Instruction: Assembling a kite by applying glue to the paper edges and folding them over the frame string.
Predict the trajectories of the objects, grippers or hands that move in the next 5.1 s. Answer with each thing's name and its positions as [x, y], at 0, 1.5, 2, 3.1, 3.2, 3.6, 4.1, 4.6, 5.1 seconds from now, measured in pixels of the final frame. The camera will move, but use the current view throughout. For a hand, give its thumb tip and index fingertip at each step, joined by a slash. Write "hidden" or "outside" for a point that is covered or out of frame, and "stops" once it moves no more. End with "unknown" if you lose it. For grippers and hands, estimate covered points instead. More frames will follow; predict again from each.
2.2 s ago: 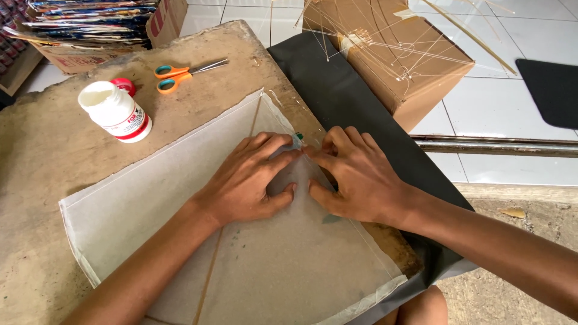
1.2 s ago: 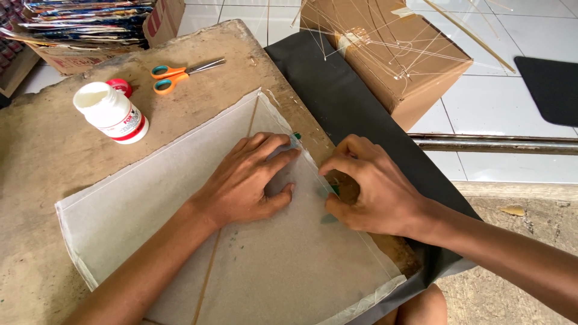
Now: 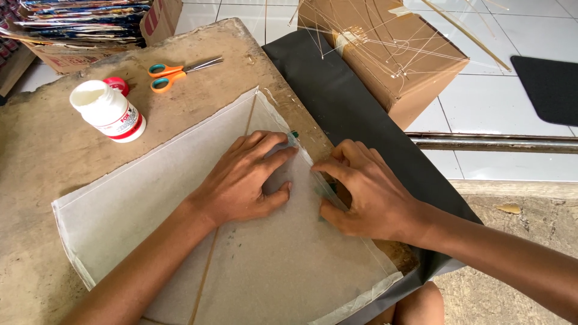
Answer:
left hand: [287, 185]/[295, 154] [287, 186]/[294, 156] [286, 186]/[305, 163] [285, 187]/[305, 169] [285, 187]/[305, 167] [284, 188]/[305, 169] [285, 189]/[304, 170] [286, 188]/[304, 169] [222, 150]/[215, 146]
right hand: [328, 204]/[314, 170] [311, 190]/[307, 160] [329, 216]/[320, 178] [325, 210]/[315, 167] [323, 213]/[310, 169] [329, 221]/[329, 193] [330, 214]/[328, 192] [332, 206]/[336, 196] [258, 146]/[253, 123]

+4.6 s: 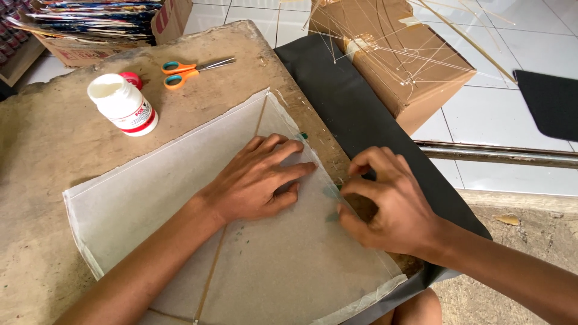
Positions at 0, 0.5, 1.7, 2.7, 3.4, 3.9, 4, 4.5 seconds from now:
left hand: [295, 188]/[313, 170] [234, 148]/[227, 143] [132, 127]/[99, 122] [326, 215]/[322, 183] [326, 216]/[324, 187] [328, 221]/[325, 187] stops
right hand: [340, 207]/[344, 197] [270, 145]/[267, 123] [121, 116]/[107, 88] [350, 217]/[342, 191] [349, 232]/[335, 199] stops

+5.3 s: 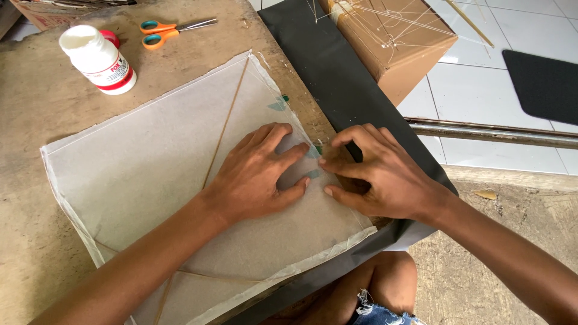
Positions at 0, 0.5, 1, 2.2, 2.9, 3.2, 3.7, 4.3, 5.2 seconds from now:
left hand: [306, 178]/[305, 148] [306, 178]/[306, 147] [306, 180]/[305, 148] [304, 180]/[305, 151] [220, 148]/[220, 135] [221, 145]/[217, 134] [234, 112]/[228, 105] [148, 105]/[136, 105] [118, 87]/[82, 52]
right hand: [327, 193]/[321, 169] [331, 200]/[322, 159] [335, 213]/[344, 198] [346, 175]/[343, 178] [281, 98]/[269, 79] [293, 98]/[281, 82] [290, 113]/[279, 94] [204, 83]/[194, 58] [93, 80]/[84, 48]

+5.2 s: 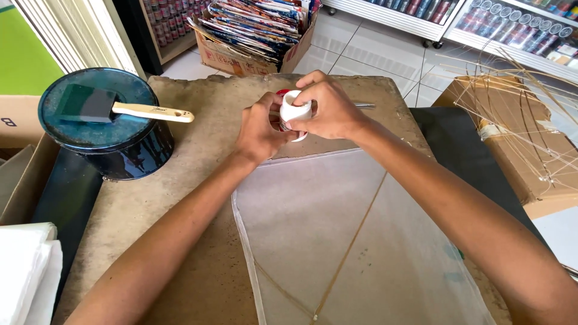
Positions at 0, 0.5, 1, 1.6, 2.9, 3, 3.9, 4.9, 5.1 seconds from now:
left hand: [300, 137]/[287, 106] [301, 135]/[287, 106] [302, 135]/[288, 105] [303, 136]/[288, 105] [304, 136]/[287, 105] [303, 135]/[287, 104] [305, 141]/[287, 97] [463, 289]/[463, 276] [472, 312]/[474, 294]
right hand: [289, 128]/[292, 105] [297, 124]/[301, 104] [297, 123]/[296, 103] [297, 124]/[297, 102] [301, 120]/[301, 103] [301, 119]/[301, 104] [329, 133]/[332, 111] [508, 314]/[495, 283] outside/[497, 295]

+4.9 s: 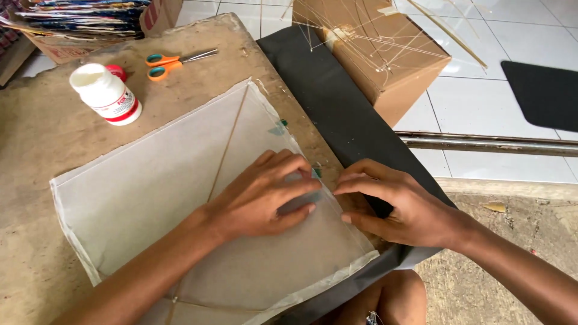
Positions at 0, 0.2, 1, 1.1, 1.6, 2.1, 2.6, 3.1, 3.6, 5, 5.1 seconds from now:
white paper kite with bamboo frame: [211, 212] [211, 212] [211, 212] [211, 212] [211, 212] [209, 213] [210, 213] [211, 212] [212, 209] [198, 201] [196, 201]
left hand: [312, 207]/[312, 195] [319, 226]/[322, 207] [236, 117]/[229, 110] [239, 108]/[230, 101] [237, 95]/[238, 92] [227, 100]/[226, 96] [228, 94]/[228, 92] [225, 94]/[228, 91] [225, 89]/[228, 84] [197, 82]/[204, 75] [194, 82]/[202, 76]
right hand: [347, 214]/[326, 192] [349, 228]/[331, 202] [329, 197]/[312, 173] [321, 189]/[306, 166] [261, 93]/[244, 71] [238, 86]/[214, 60] [238, 82]/[212, 57] [236, 79]/[206, 53] [235, 71]/[204, 44] [300, 124]/[286, 99] [309, 137]/[292, 115]

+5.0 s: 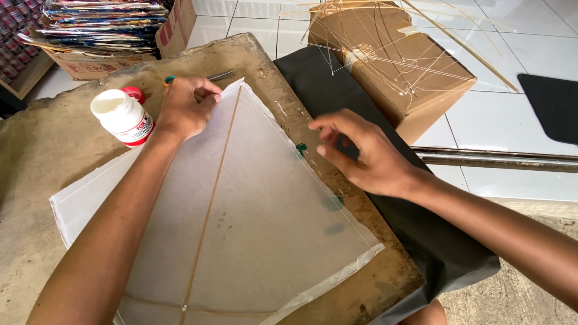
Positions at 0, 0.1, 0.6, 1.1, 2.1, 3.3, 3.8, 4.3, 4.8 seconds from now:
left hand: [214, 100]/[222, 93] [212, 101]/[220, 94] [310, 187]/[317, 175] [336, 238]/[335, 208] [332, 235]/[335, 207] stops
right hand: [324, 149]/[310, 124] [334, 162]/[316, 141] [360, 224]/[344, 197] [357, 234]/[344, 205] [356, 236]/[341, 213] [362, 255]/[355, 222] [371, 256]/[378, 240] [370, 254]/[364, 230] [365, 251]/[347, 213]

